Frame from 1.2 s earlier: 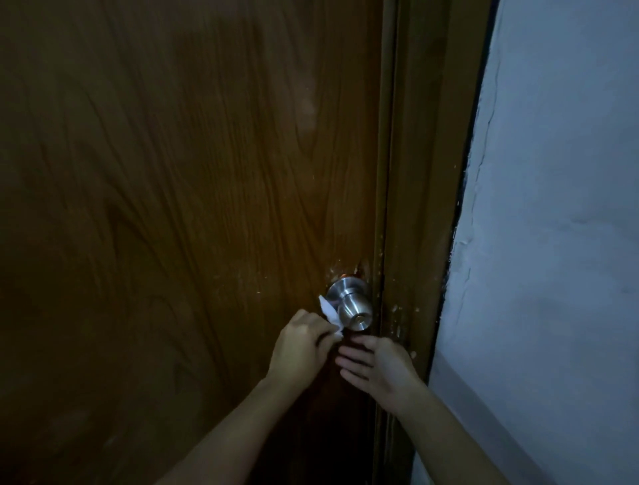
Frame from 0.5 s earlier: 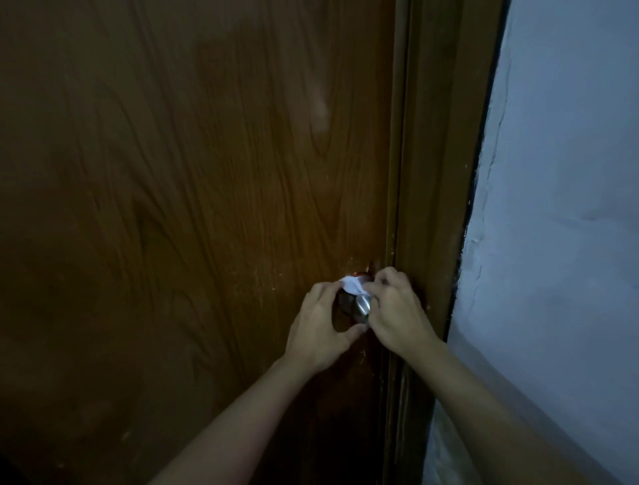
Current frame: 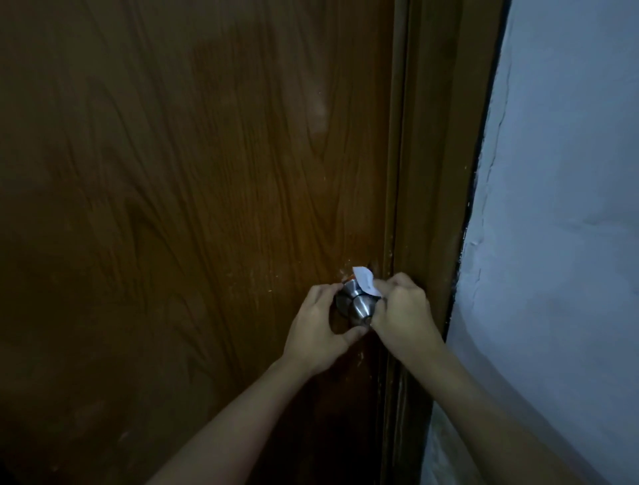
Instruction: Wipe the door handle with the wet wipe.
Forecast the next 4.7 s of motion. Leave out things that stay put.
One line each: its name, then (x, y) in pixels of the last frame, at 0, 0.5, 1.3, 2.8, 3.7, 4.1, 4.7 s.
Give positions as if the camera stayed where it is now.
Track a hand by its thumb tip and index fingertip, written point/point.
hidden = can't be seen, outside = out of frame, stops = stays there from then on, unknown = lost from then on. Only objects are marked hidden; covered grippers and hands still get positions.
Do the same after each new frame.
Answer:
white wet wipe: (366, 282) (379, 291) (377, 337) (368, 355) (364, 296) (340, 329) (360, 305)
left hand: (366, 324)/(342, 276) (364, 323)/(343, 277) (355, 326)/(341, 280) (355, 334)/(356, 339) (341, 279)/(345, 277) (327, 315)/(328, 315) (344, 280)/(342, 278)
right hand: (374, 296)/(369, 285) (366, 322)/(374, 297) (384, 337)/(384, 312) (374, 352)/(368, 349) (380, 308)/(394, 290) (355, 338)/(344, 339) (379, 325)/(368, 307)

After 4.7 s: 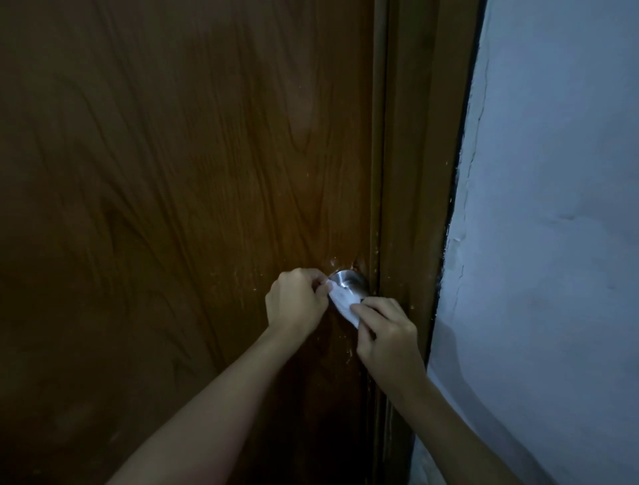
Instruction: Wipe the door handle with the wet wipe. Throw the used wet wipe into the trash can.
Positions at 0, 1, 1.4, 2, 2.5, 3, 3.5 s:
white wet wipe: (345, 303) (345, 336) (345, 324) (369, 369) outside outside outside
left hand: (329, 278)/(328, 276) (316, 273)/(322, 272) (290, 310)/(296, 307) (333, 348)/(333, 327) outside outside outside
right hand: (364, 322)/(353, 305) (348, 337)/(345, 316) (344, 328)/(335, 314) (372, 377)/(348, 356) outside outside unknown

